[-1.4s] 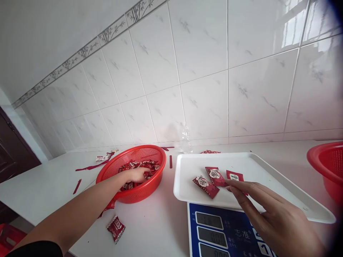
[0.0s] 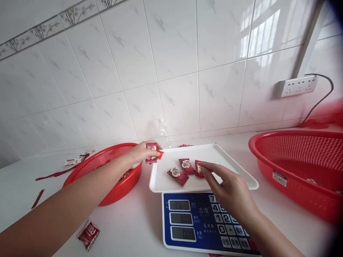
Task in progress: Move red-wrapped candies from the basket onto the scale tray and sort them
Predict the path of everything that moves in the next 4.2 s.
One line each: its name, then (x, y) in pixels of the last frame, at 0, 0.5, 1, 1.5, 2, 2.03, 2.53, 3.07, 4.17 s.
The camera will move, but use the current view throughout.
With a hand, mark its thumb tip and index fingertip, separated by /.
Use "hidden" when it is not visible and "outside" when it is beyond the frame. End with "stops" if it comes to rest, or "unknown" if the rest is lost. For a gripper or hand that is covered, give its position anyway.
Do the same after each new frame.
dark red candy packet with white label: (178, 176) (178, 176) (178, 176) (178, 176) (182, 181) (182, 181) (176, 184) (182, 193) hidden
dark red candy packet with oval label: (152, 152) (170, 164) (173, 165) (176, 166) (179, 166) (179, 166) (175, 167) stops
orange-red candy with yellow lettering: (160, 154) (194, 179) stops
left hand: (161, 155)/(161, 151) (181, 158)/(182, 154) (176, 162)/(184, 156) (180, 164)/(183, 165) (187, 174)/(186, 158) (187, 174)/(185, 158) (180, 190)/(179, 184) (183, 198)/(173, 205) (126, 178)/(127, 175)
right hand: (202, 167)/(196, 166) (204, 166)/(197, 165) (205, 166)/(199, 165) (202, 171)/(199, 170) (197, 176)/(193, 171) (196, 176)/(192, 171) (200, 170)/(194, 167) (181, 202)/(187, 200) (190, 191)/(186, 186)

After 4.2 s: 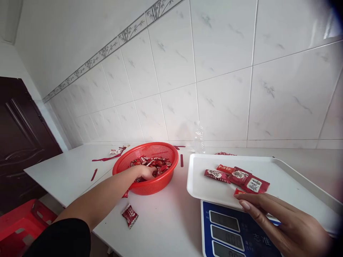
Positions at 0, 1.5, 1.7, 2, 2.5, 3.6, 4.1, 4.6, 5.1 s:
bright red and white candy: hidden hidden hidden hidden hidden hidden (154, 166) (159, 152) (223, 180)
left hand: (160, 174)/(161, 172) (164, 162)/(163, 161) (162, 161)/(161, 161) (156, 164)/(156, 165) (154, 180)/(156, 170) (151, 174)/(151, 172) (158, 169)/(158, 167) (164, 151)/(162, 152) (231, 180)/(225, 186)

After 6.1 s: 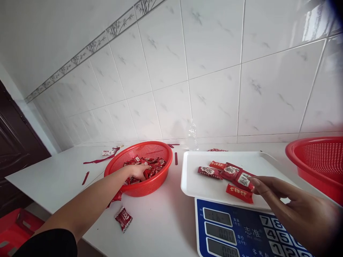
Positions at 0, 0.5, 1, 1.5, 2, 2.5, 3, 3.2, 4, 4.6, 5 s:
orange-red candy with yellow lettering: (240, 193) (240, 193) (240, 193) (240, 193) (240, 191) (243, 197) (239, 189) (236, 186) (227, 187) (201, 165) hidden
orange-red wrapped candy: hidden (144, 161) (148, 158) (216, 173) (223, 181) (221, 181) (224, 197) (220, 197) (217, 208) (194, 176) hidden
orange-red wrapped candy: hidden (141, 152) (145, 149) (209, 157) (168, 150) hidden hidden hidden hidden hidden hidden
left hand: (150, 177)/(152, 174) (149, 156)/(146, 161) (153, 153)/(146, 157) (224, 163)/(221, 163) (173, 153)/(173, 152) (224, 190)/(224, 176) (234, 211)/(235, 201) (233, 205)/(236, 204) (236, 190)/(237, 190) (206, 163)/(203, 166) (153, 161)/(146, 164)
right hand: (251, 183)/(251, 185) (253, 181)/(251, 184) (251, 183)/(249, 184) (261, 175)/(254, 185) (245, 185)/(234, 180) (234, 198)/(231, 195) (243, 188)/(234, 187) (242, 187)/(233, 183) (244, 192)/(238, 196) (247, 183)/(240, 181) (242, 189)/(240, 183)

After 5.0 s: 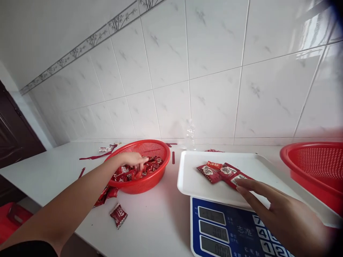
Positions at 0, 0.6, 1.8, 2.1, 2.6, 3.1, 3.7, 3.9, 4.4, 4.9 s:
dark red candy packet with oval label: (210, 173) (210, 173) (210, 173) (210, 173) (210, 173) (210, 173) (210, 173) (225, 184) stops
dark red candy packet with white label: hidden hidden (142, 158) (140, 159) hidden hidden (191, 181) (203, 186) (219, 169) (206, 164)
bright red patterned candy: hidden hidden hidden hidden hidden (147, 157) (212, 177) (220, 175) hidden hidden
left hand: (151, 159)/(143, 162) (150, 170)/(150, 170) (144, 157)/(145, 150) (144, 154)/(145, 152) (148, 167)/(147, 165) (148, 154)/(144, 157) (206, 176)/(201, 178) (220, 182)/(217, 183) (228, 182)/(232, 169) (252, 199)/(239, 173)
right hand: (237, 188)/(235, 183) (235, 187)/(234, 184) (240, 186)/(237, 183) (240, 186)/(237, 183) (238, 185)/(235, 183) (242, 185)/(236, 184) (255, 177)/(247, 179) (250, 179)/(240, 179) (257, 176)/(251, 167) (259, 174)/(253, 166)

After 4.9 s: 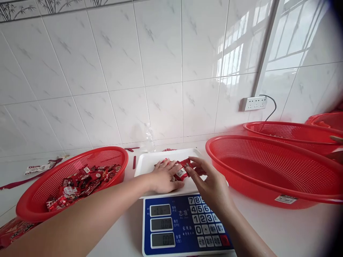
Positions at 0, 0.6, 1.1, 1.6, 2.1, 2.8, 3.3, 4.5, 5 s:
red candy with white ends: hidden hidden hidden hidden (93, 176) (87, 168) (104, 178) (104, 178) hidden
left hand: (188, 186)/(183, 167) (164, 174)/(171, 175) (96, 180)/(98, 179) (95, 195)/(97, 192) (94, 174)/(97, 170) (94, 163)/(99, 172) (94, 193)/(95, 191) (96, 197)/(97, 195) (101, 192)/(102, 191)
right hand: (188, 166)/(187, 160) (172, 191)/(167, 183) (177, 189)/(173, 181) (177, 189)/(175, 182) (177, 188)/(175, 181) (176, 186)/(175, 182) (175, 186)/(173, 184) (174, 187)/(173, 184) (174, 190)/(172, 184)

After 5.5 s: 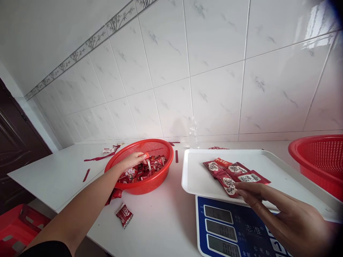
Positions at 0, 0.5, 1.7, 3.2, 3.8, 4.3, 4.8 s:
orange-red wrapped candy: (146, 156) (145, 158) hidden (142, 160) (225, 168) (231, 177) (230, 176)
left hand: (149, 157)/(147, 162) (146, 155)/(146, 157) (151, 178)/(151, 177) (149, 158)/(144, 155) (221, 161)/(223, 161) (235, 185)/(238, 180) (240, 189)/(236, 166)
right hand: (243, 196)/(237, 188) (242, 195)/(237, 187) (241, 194)/(234, 188) (267, 174)/(258, 172) (270, 173)/(258, 171) (272, 174)/(260, 173) (275, 173)/(262, 171)

